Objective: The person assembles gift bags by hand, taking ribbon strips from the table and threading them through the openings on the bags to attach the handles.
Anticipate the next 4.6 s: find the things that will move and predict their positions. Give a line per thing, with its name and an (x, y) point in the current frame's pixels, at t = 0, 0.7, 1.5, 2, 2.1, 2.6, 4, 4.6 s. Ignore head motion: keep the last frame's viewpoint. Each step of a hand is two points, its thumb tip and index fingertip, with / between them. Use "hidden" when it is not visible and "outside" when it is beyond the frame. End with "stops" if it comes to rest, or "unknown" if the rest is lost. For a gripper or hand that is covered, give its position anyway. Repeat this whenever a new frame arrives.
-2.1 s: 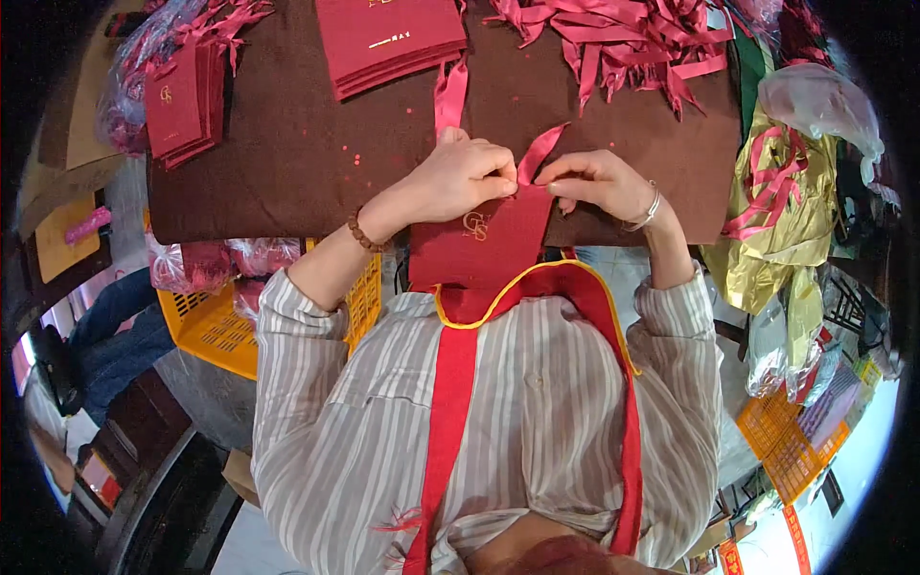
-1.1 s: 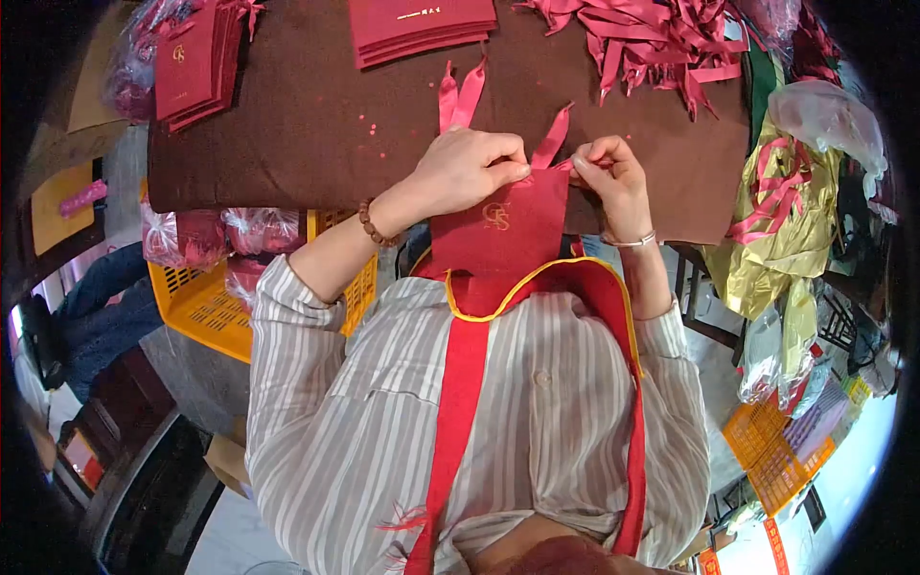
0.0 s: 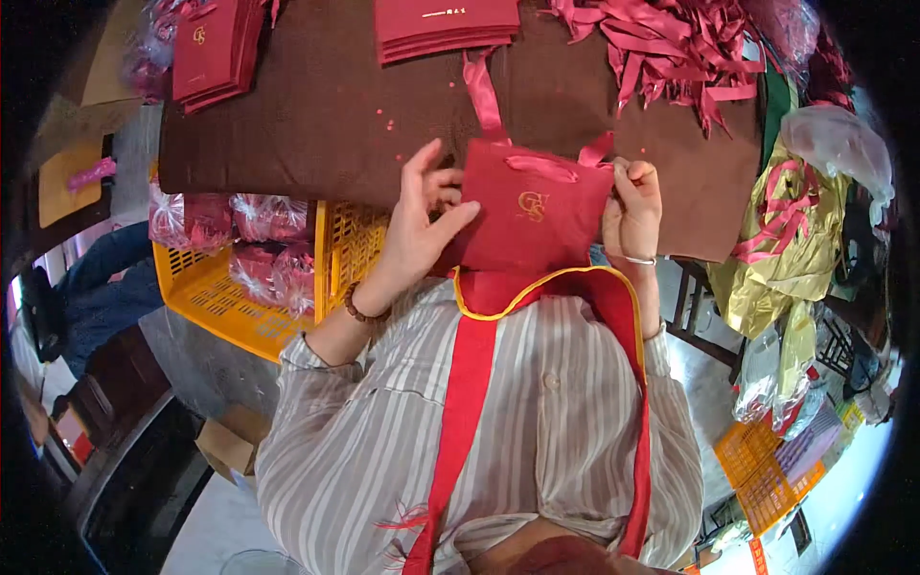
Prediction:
red paper gift bag: (529, 213) (240, 61) (200, 31) stops
red paper gift bag: (446, 13) (446, 13) (446, 13) outside outside (592, 159) stops
pink satin ribbon strip: (540, 168) outside hidden hidden hidden hidden hidden hidden
left hand: (471, 207)/(437, 145) (217, 95)/(208, 75) outside (404, 5)/outside outside (539, 129)/(535, 100) (420, 134)/(434, 113) (411, 88)/(413, 75)
right hand: (620, 167)/(632, 174) (608, 116)/(607, 98) (601, 147)/(601, 138) (594, 153)/(594, 144) (596, 154)/(595, 146) (633, 160)/(660, 127) (668, 143)/(638, 121) (675, 175)/(661, 157)

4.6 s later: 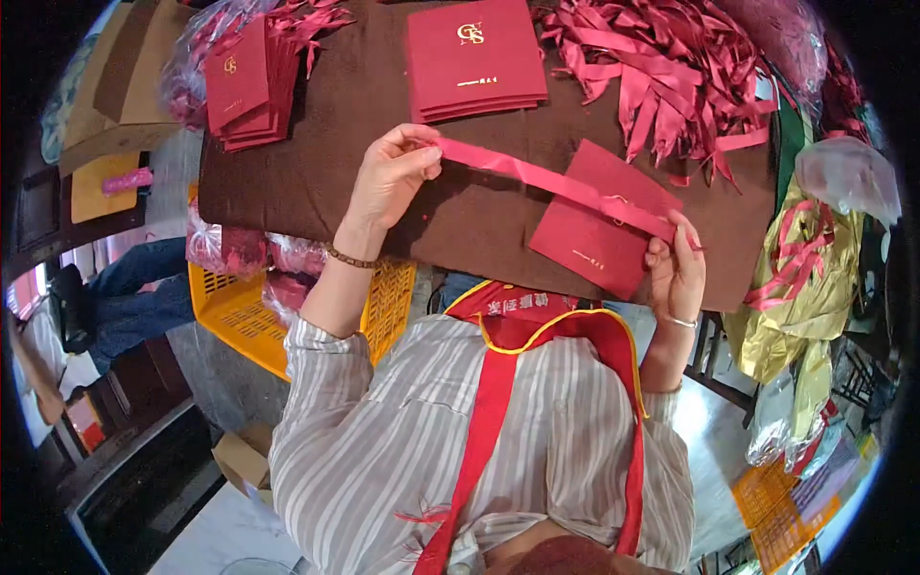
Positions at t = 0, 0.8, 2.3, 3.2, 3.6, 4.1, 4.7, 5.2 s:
red paper gift bag: (604, 220) (597, 218) (567, 270) (562, 279) stops
pink satin ribbon strip: (553, 181) (436, 215) (524, 215) (545, 227) (547, 231) (544, 230) (553, 234) hidden
left hand: (431, 150)/(434, 136) (473, 119)/(477, 106) (532, 216)/(545, 198) (547, 230)/(551, 222) (547, 234)/(550, 228) stops
right hand: (683, 227)/(670, 209) (619, 198)/(642, 171) (584, 232)/(575, 218) (578, 238)/(560, 230) stops

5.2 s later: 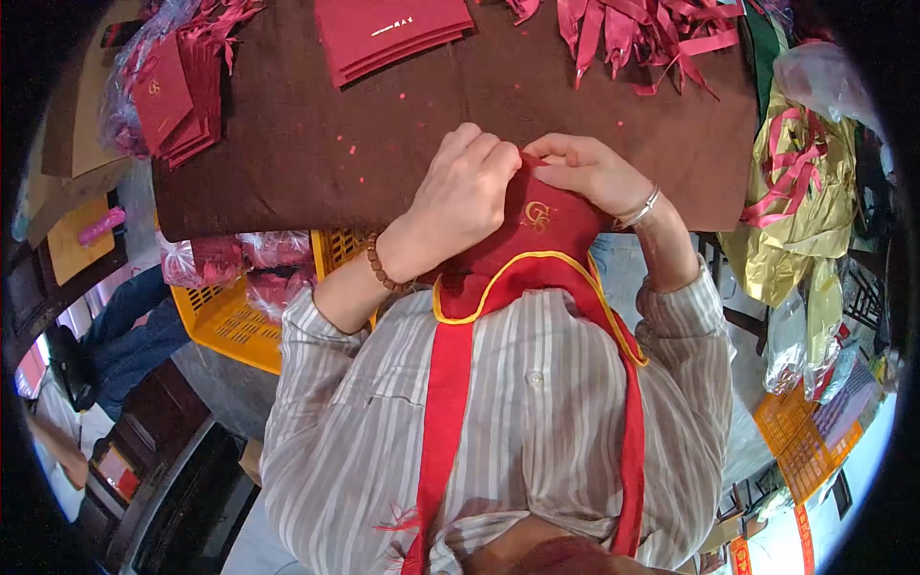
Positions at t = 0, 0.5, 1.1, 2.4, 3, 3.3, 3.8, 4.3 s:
red paper gift bag: (529, 220) (525, 227) (498, 237) (487, 242) (501, 237) (509, 232) (513, 227) (516, 228)
pink satin ribbon strip: hidden hidden (476, 210) (485, 229) (492, 172) (474, 179) (472, 185) (459, 219)
left hand: (506, 168)/(507, 168) (508, 189)/(511, 182) (491, 160)/(488, 158) (498, 175)/(488, 173) (490, 176)/(489, 166) (473, 184)/(469, 181) (467, 207)/(452, 165) (404, 291)/(420, 249)
right hand: (537, 172)/(517, 164) (533, 180)/(517, 166) (525, 201)/(520, 177) (514, 228)/(502, 209) (532, 199)/(521, 174) (568, 212)/(561, 183) (560, 195)/(564, 186) (567, 204)/(566, 203)

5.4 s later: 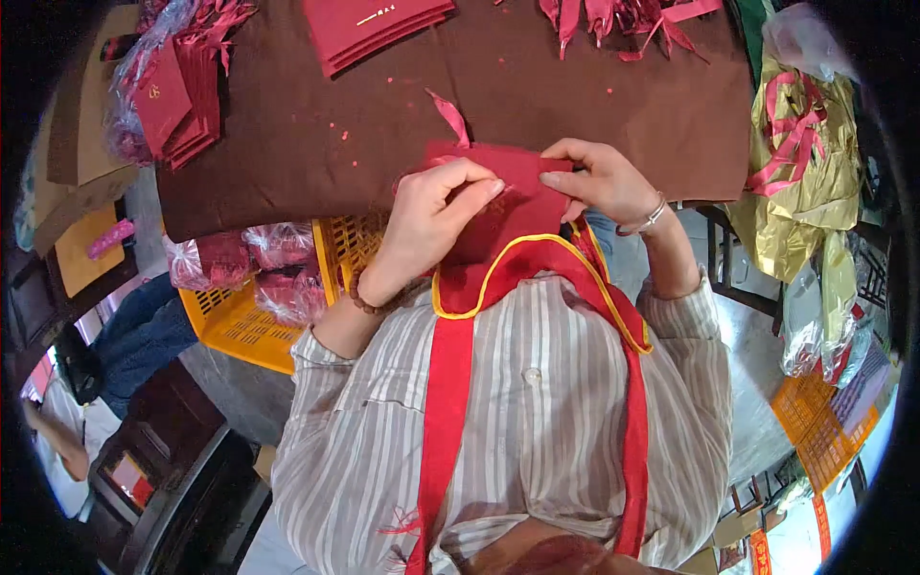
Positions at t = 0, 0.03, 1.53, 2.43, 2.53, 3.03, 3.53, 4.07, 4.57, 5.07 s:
pink satin ribbon strip: (448, 151) (449, 151) (431, 180) (423, 185) (422, 185) (423, 186) (420, 188) (422, 192) (426, 188) (445, 178)
left hand: (491, 185)/(495, 180) (490, 184)/(494, 175) (521, 181)/(512, 178) (508, 180)/(500, 180) (507, 181)/(499, 181) (513, 188)/(509, 183) (504, 185)/(499, 182) (515, 187)/(515, 180) (513, 203)/(515, 183) (493, 210)/(498, 198)
right hand: (545, 177)/(536, 165) (545, 177)/(535, 164) (541, 188)/(531, 172) (535, 189)/(524, 175) (536, 189)/(523, 176) (534, 190)/(525, 179) (533, 191)/(528, 174) (534, 194)/(525, 180) (532, 193)/(524, 175) (540, 194)/(530, 184)

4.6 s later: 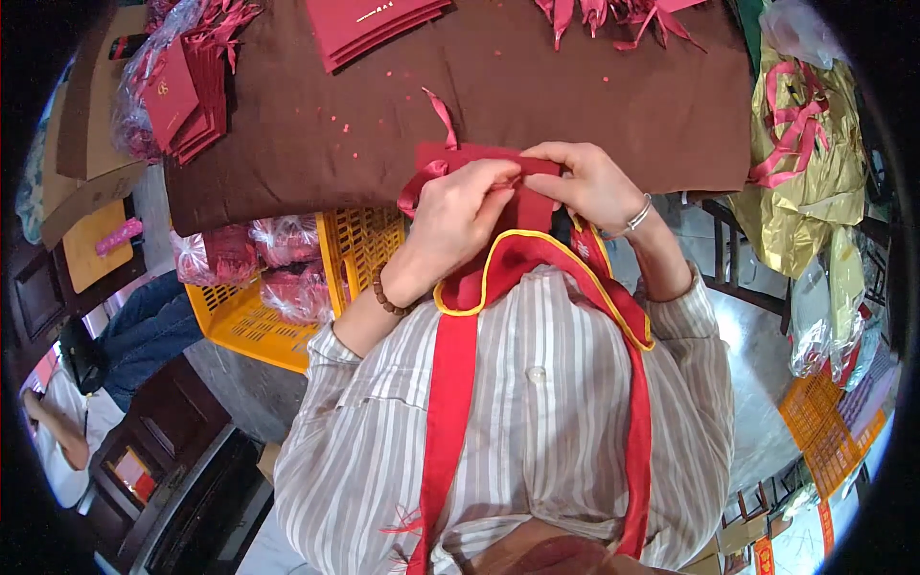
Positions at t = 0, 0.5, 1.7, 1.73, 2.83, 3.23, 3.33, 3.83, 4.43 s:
red paper gift bag: (512, 207) (503, 204) (517, 206) (517, 206) (520, 206) (514, 210) (515, 212) (519, 216) (485, 231)
pink satin ribbon strip: (424, 177) (443, 167) (436, 171) (436, 171) (434, 170) (426, 176) (427, 178) (428, 177) (463, 208)
left hand: (511, 192)/(512, 172) (491, 199)/(496, 187) (514, 180)/(513, 175) (515, 180)/(515, 174) (520, 191)/(521, 179) (520, 182)/(518, 170) (519, 179)/(513, 158) (525, 194)/(525, 176) (493, 168)/(483, 166)
right hand: (530, 183)/(523, 166) (537, 183)/(529, 174) (538, 184)/(530, 175) (537, 185)/(529, 174) (540, 188)/(538, 174) (541, 186)/(537, 172) (540, 186)/(535, 174) (542, 193)/(536, 180) (531, 204)/(529, 184)

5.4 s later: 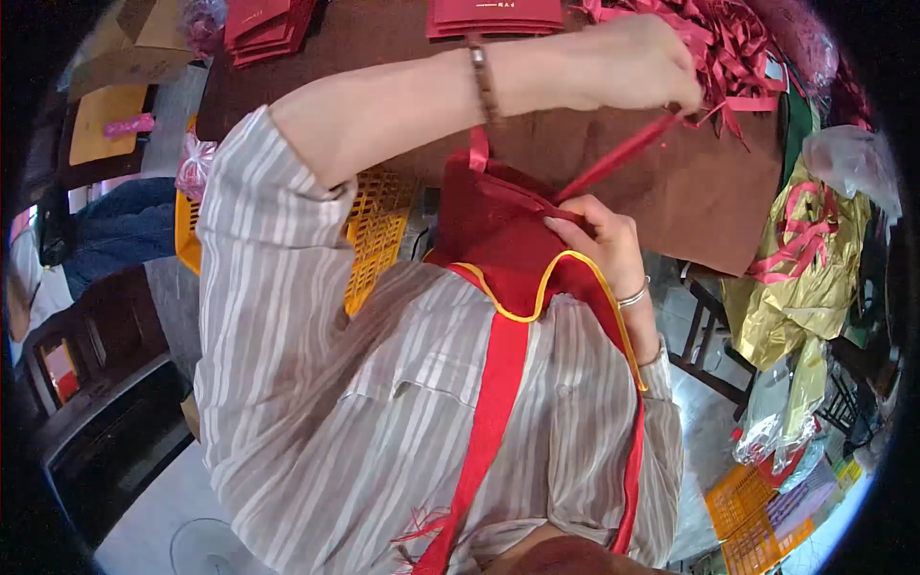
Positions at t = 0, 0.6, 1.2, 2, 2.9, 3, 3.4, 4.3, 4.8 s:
red paper gift bag: (506, 230) (557, 185) (540, 187) (560, 167) (599, 107) (575, 148) (600, 166) (593, 164) (582, 163)
pink satin ribbon strip: (597, 170) (591, 154) (574, 157) (613, 148) (650, 30) (532, 58) (543, 65) stops
pink satin ribbon strip: hidden hidden hidden hidden hidden hidden hidden outside (417, 46)
left hand: (689, 118)/(674, 116) (576, 91)/(518, 106) (577, 110)/(540, 105) (554, 116)/(572, 87) (565, 149)/(600, 94) (565, 185)/(605, 142) (603, 201)/(622, 147) outside outside
right hand: (554, 223)/(560, 213) (620, 196)/(623, 189) (596, 208)/(603, 199) (620, 199)/(632, 181) (672, 159)/(674, 144) (692, 173)/(700, 159) (708, 175)/(716, 158) (674, 178)/(675, 165) (602, 126)/(615, 104)

